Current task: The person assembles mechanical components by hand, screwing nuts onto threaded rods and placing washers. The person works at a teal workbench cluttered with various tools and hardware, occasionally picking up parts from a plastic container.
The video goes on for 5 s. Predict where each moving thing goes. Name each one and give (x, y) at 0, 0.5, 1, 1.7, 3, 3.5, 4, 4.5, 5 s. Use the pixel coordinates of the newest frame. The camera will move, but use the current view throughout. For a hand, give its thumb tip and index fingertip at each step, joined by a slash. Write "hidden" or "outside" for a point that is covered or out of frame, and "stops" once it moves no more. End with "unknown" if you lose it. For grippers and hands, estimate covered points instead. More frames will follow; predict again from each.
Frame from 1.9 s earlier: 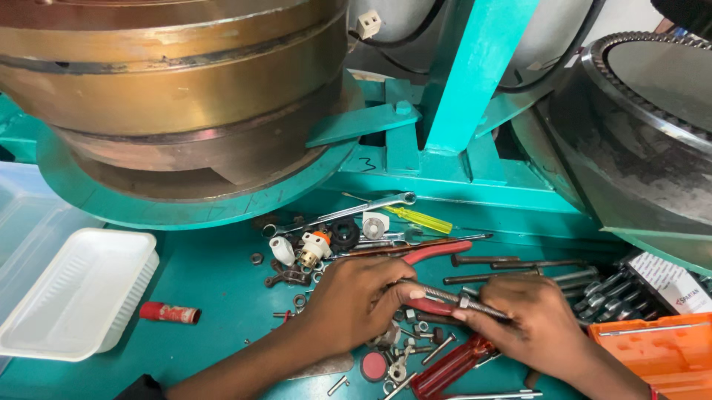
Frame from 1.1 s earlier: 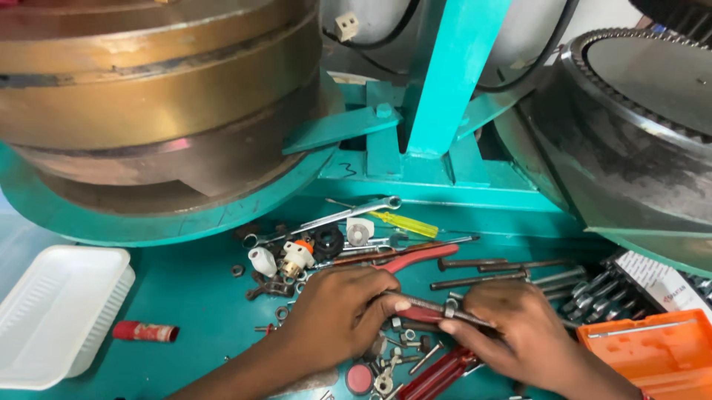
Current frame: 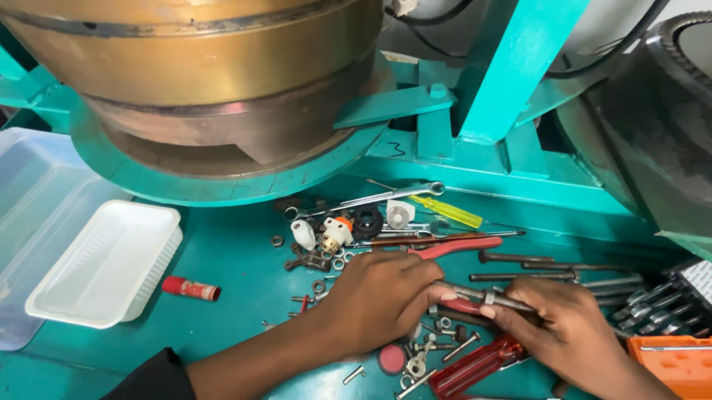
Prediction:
left hand: (446, 295)/(432, 287) (444, 303)/(431, 288) (432, 284)/(438, 265) (435, 299)/(437, 278) (433, 296)/(436, 277) (440, 301)/(436, 278) (439, 297)/(434, 276) (436, 299)/(436, 276) (442, 303)/(437, 278)
right hand: (493, 317)/(508, 315) (495, 309)/(497, 295) (486, 310)/(507, 307) (491, 320)/(504, 310) (499, 308)/(505, 295) (492, 312)/(497, 292) (500, 305)/(508, 303) (505, 296)/(517, 301) (500, 300)/(519, 312)

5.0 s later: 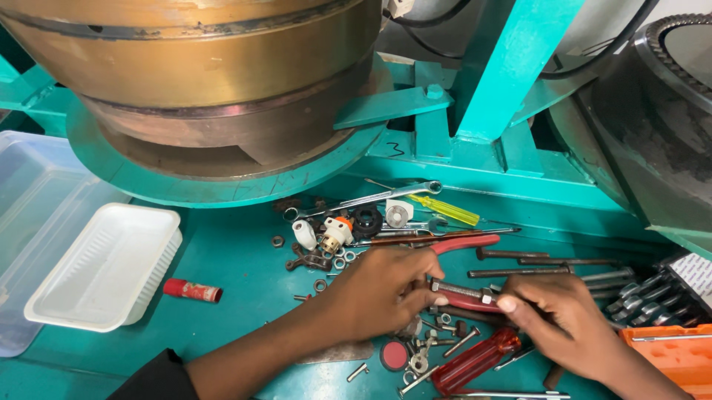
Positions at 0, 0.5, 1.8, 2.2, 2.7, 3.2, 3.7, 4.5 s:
long steel bolt with hex nuts: (486, 298) (487, 298) (485, 298) (485, 299) (482, 287) (482, 303) (489, 314) (495, 295)
left hand: (442, 302)/(437, 278) (440, 301)/(434, 278) (436, 299)/(433, 279) (439, 302)/(434, 279) (442, 307)/(431, 282) (448, 329)/(428, 299) (443, 313)/(430, 297) (451, 308)/(439, 296)
right hand: (498, 300)/(516, 311) (504, 292)/(528, 310) (478, 318)/(518, 315) (478, 312)/(517, 316) (491, 301)/(493, 281) (496, 304)/(514, 304) (498, 305)/(522, 306) (495, 312)/(518, 299)

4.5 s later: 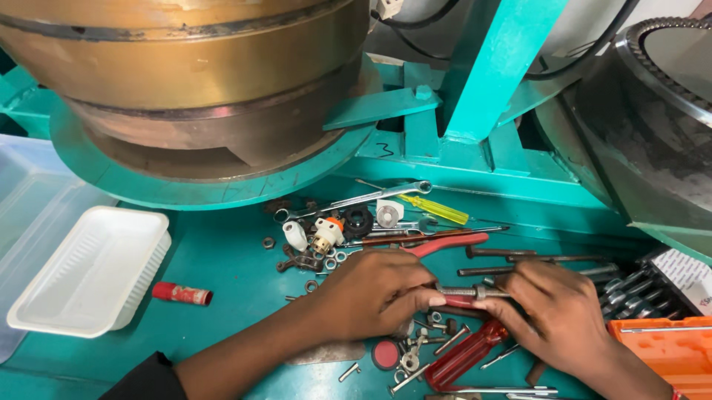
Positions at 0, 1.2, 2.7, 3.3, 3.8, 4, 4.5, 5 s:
long steel bolt with hex nuts: (485, 292) (467, 302) (484, 310) (487, 305) (487, 310) (486, 310) (472, 311) (472, 303)
left hand: (441, 305)/(430, 294) (431, 318)/(423, 303) (440, 332)/(428, 313) (440, 324)/(425, 308) (441, 330)/(424, 313) (442, 331)/(428, 311) (439, 331)/(422, 313) (437, 321)/(422, 301)
right hand: (486, 309)/(508, 295) (485, 312)/(511, 310) (484, 326)/(508, 311) (481, 322)/(510, 306) (478, 326)/(513, 310) (481, 329)/(511, 309) (479, 314)/(507, 308) (484, 319)/(482, 299)

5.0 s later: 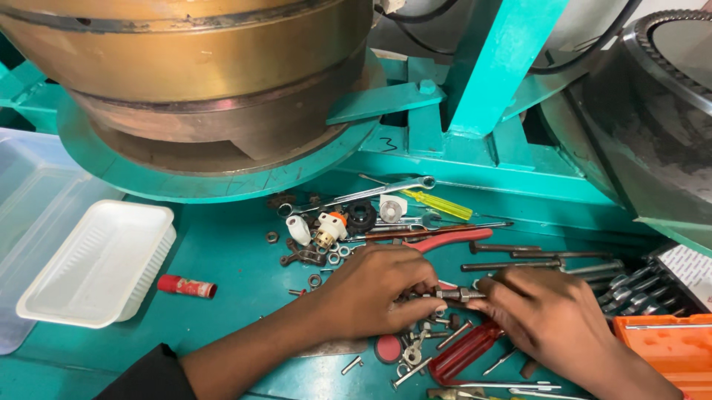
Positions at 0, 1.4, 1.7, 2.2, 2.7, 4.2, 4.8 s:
long steel bolt with hex nuts: (474, 294) (487, 298) (486, 299) (476, 299) (480, 304) (487, 288) (490, 290)
left hand: (438, 313)/(424, 293) (444, 317)/(437, 297) (444, 317)/(438, 296) (439, 317)/(433, 296) (438, 304)/(434, 292) (448, 303)/(438, 287) (451, 304)/(444, 290)
right hand: (486, 311)/(484, 291) (465, 320)/(499, 296) (472, 313)/(501, 295) (476, 307)/(490, 285) (483, 287)/(510, 292) (478, 298)/(495, 283) (473, 305)/(495, 289)

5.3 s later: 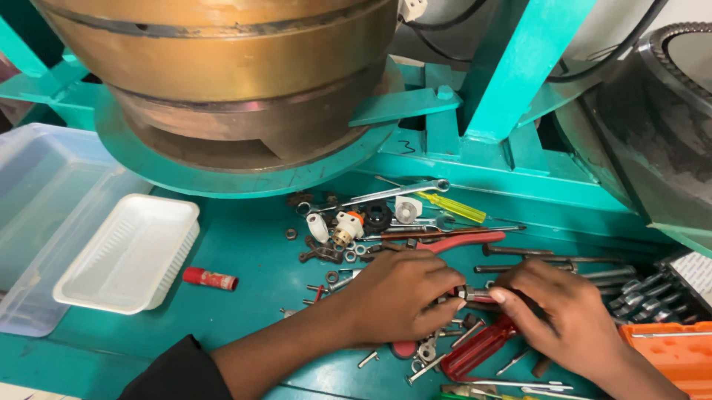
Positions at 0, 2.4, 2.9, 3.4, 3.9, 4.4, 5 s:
long steel bolt with hex nuts: (485, 296) (13, 268) hidden hidden hidden hidden hidden
left hand: (458, 308)/(456, 290) (25, 284)/(57, 260) (16, 296)/(57, 274) (31, 281)/(62, 259) outside/(16, 268) (407, 293)/(410, 270) (437, 255)/(438, 233)

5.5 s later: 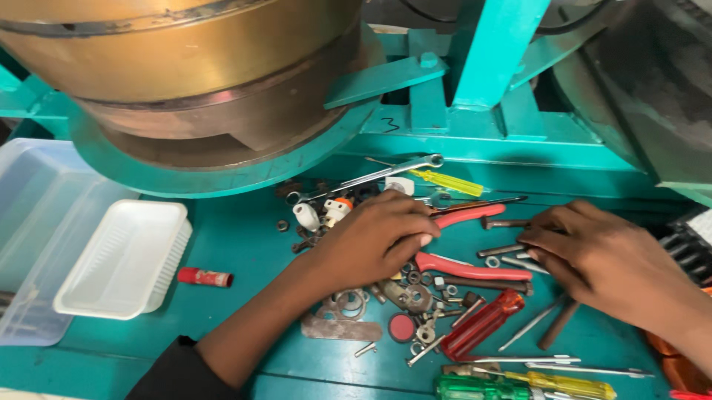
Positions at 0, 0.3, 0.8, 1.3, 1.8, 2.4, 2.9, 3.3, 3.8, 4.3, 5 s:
long dark steel bolt: (514, 249) (524, 253) (532, 246) (510, 254) (515, 260) (509, 262) (515, 266) stops
left hand: (422, 247)/(431, 238) (411, 265)/(423, 253) (418, 293)/(434, 282) (444, 264)/(451, 254) (448, 253)/(467, 236) (445, 260)/(455, 246) (442, 258)/(455, 244) (441, 260)/(456, 245) (450, 264)/(463, 243) (453, 260)/(449, 265) (453, 260)/(463, 250)
right hand: (544, 265)/(530, 241) (543, 264)/(543, 243) (567, 269)/(546, 241) (545, 292)/(518, 255) (534, 289)/(521, 257) (535, 289)/(522, 260) (525, 281)/(517, 257) (519, 281)/(519, 263) (526, 258)/(517, 283) (524, 287)/(521, 257) (518, 284)/(529, 263)

